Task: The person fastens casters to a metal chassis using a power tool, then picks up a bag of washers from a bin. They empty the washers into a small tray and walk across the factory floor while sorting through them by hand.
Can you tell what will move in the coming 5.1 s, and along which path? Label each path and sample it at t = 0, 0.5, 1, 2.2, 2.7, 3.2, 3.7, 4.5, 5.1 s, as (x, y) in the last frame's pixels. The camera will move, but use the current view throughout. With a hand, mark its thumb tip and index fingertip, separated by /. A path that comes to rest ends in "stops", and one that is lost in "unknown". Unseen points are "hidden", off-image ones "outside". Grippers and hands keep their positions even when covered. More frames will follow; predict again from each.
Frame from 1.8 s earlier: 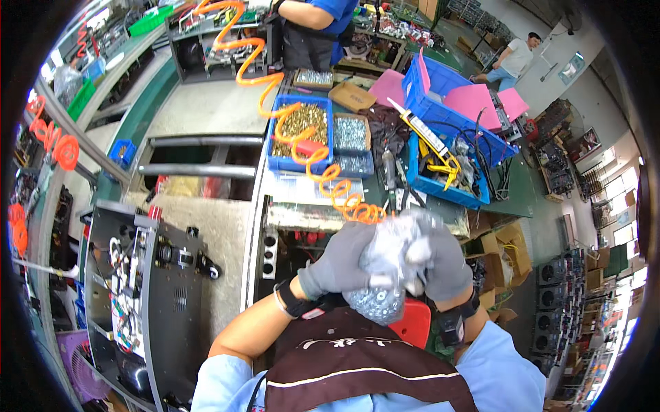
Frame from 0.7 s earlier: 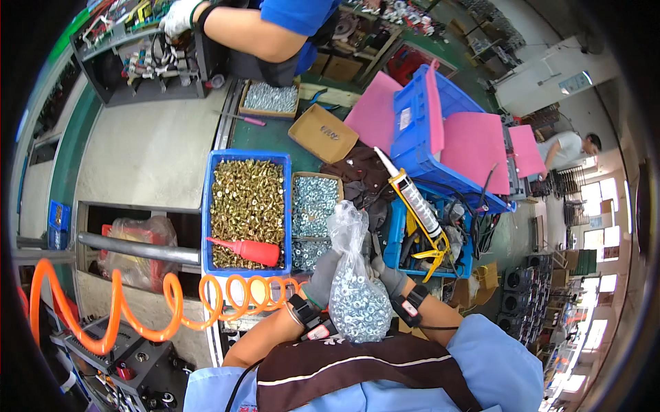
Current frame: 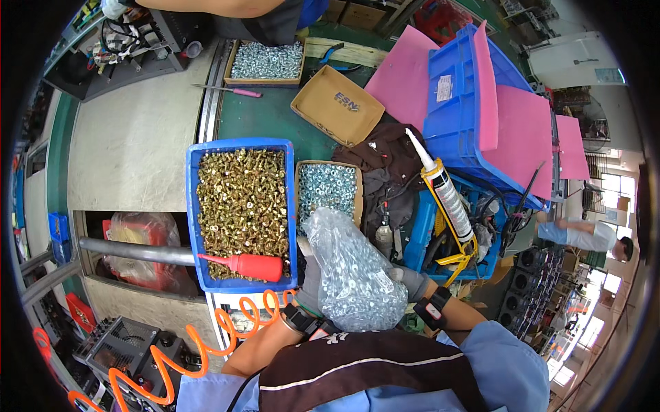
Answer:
clear plastic bag of washers: (356, 278) (352, 274) (348, 275) (344, 273) (343, 273) (344, 278) (342, 277) (370, 353) (338, 389)
left hand: (305, 239)/(357, 239) (317, 239)/(346, 236) (326, 255)/(348, 250) (317, 248)/(345, 246) (316, 260)/(347, 254) (323, 266)/(347, 262) (330, 282)/(340, 259) outside/(384, 339) outside/(350, 400)
right hand: (388, 271)/(362, 270) (378, 274)/(355, 267) (379, 274)/(359, 271) (378, 287)/(355, 279) (379, 287)/(355, 275) (379, 290)/(354, 282) (377, 303)/(355, 283) (387, 367)/(377, 343) (348, 399)/(340, 380)

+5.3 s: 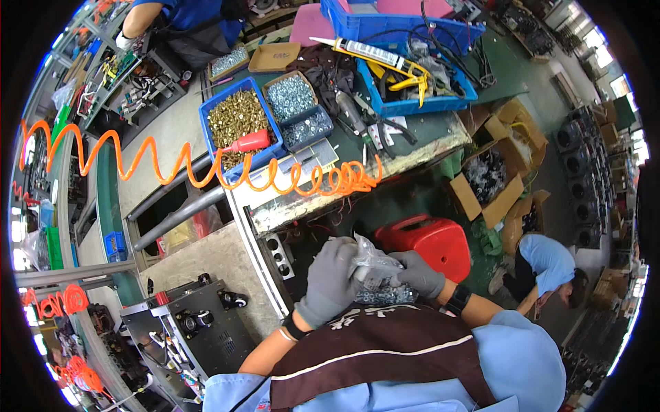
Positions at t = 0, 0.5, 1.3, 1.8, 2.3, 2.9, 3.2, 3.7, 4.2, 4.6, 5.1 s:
clear plastic bag of washers: (378, 276) (370, 258) (337, 247) stops
red plastic stool: (431, 245) (431, 245) (428, 248) (418, 250) (454, 277) (462, 251) stops
left hand: (365, 264)/(357, 249) (357, 277)/(357, 270) (329, 253)/(324, 251) (330, 256)/(325, 254) (329, 255)/(319, 249) (333, 256)/(332, 251) (306, 256)/(301, 252) (309, 257)/(307, 253) (300, 262)/(299, 260) stops
right hand: (393, 282)/(377, 267) (396, 273)/(399, 262) (430, 255)/(444, 243) (425, 238)/(430, 232) (501, 255)/(501, 250) (364, 237)/(362, 229) (360, 230)/(360, 226) (339, 217)/(335, 214) (341, 214)/(338, 212) (376, 220)/(370, 222) (376, 218)/(380, 218)

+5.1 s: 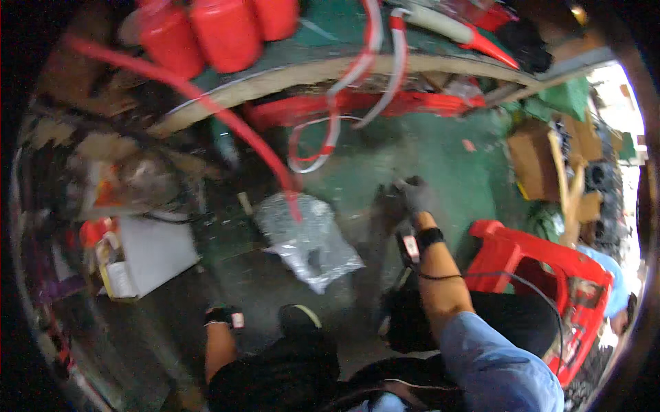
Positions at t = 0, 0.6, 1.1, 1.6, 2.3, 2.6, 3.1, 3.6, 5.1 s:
left hand: (214, 260)/(227, 255) (229, 216)/(219, 218) (225, 218)/(221, 219) (231, 219)/(225, 222) (221, 222)/(231, 216) (215, 200)/(228, 197) (215, 198)/(227, 194) (212, 208)/(224, 204) (201, 217)/(215, 217)
right hand: (400, 180)/(406, 181) (393, 196)/(402, 193) (393, 202)/(401, 198) (368, 158)/(360, 166) (276, 181)/(276, 178) (277, 177)/(280, 165) (253, 172)/(256, 161) (260, 174)/(261, 166) (353, 183)/(355, 196)

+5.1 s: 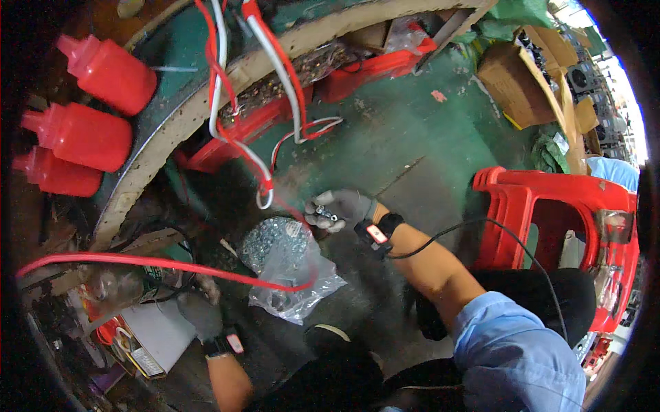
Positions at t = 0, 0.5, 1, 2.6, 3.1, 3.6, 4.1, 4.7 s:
clear plastic bag of washers: (287, 264) (287, 264) (287, 264) (287, 267) (222, 230) (187, 201) (181, 205) hidden
left hand: (187, 288)/(199, 282) (231, 298)/(247, 295) (219, 301)/(230, 286) (246, 290)/(247, 319) (173, 229)/(194, 250) (228, 255)/(248, 279) (255, 308)/(274, 327) (254, 240)/(264, 250)
right hand: (315, 197)/(323, 210) (238, 366)/(244, 350) (345, 195)/(347, 179) (305, 249)/(326, 247) (244, 227)/(236, 221) (208, 211)/(200, 206) (209, 220)/(201, 207) (307, 279)/(306, 277)

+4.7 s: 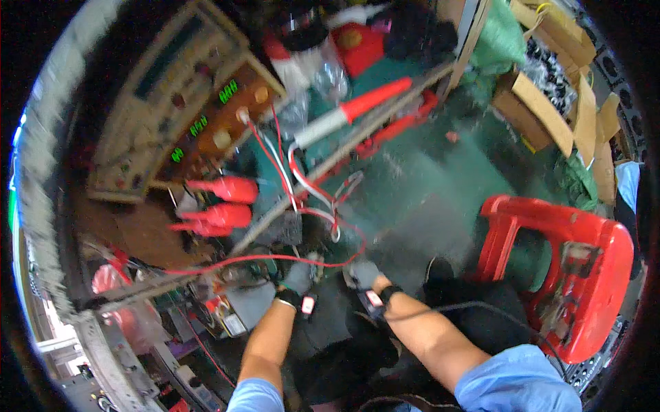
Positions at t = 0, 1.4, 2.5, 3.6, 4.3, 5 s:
left hand: (324, 250)/(330, 256) (88, 72)/(99, 76) unknown

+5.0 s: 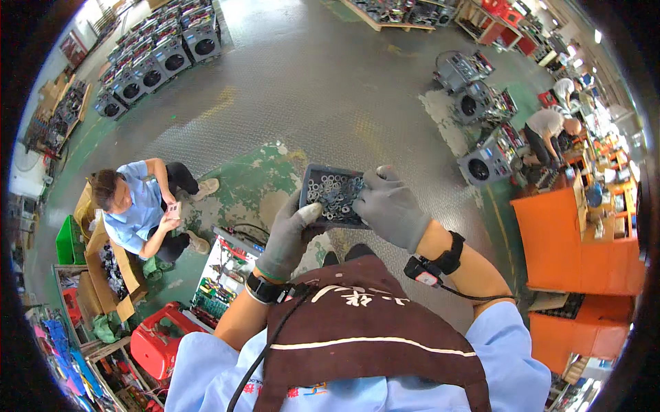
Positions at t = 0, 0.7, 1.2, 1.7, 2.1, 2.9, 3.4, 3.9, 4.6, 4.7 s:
small gray-blue tray of washers: (335, 196) (221, 74) (144, 77) (93, 106) (67, 132) (40, 167) (31, 194) (26, 223) hidden hidden
left hand: (314, 204)/(323, 190) (197, 76)/(211, 76) (127, 81)/(136, 78) (82, 104)/(86, 105) (57, 133)/(60, 132) (34, 167)/(36, 170) (25, 197)/(28, 196) (21, 225)/(23, 224) unknown
right hand: (368, 216)/(367, 212) (232, 24)/(234, 24) (154, 35)/(151, 40) (96, 94)/(96, 93) (64, 112)/(65, 115) (39, 160)/(39, 161) (25, 186)/(25, 185) unknown

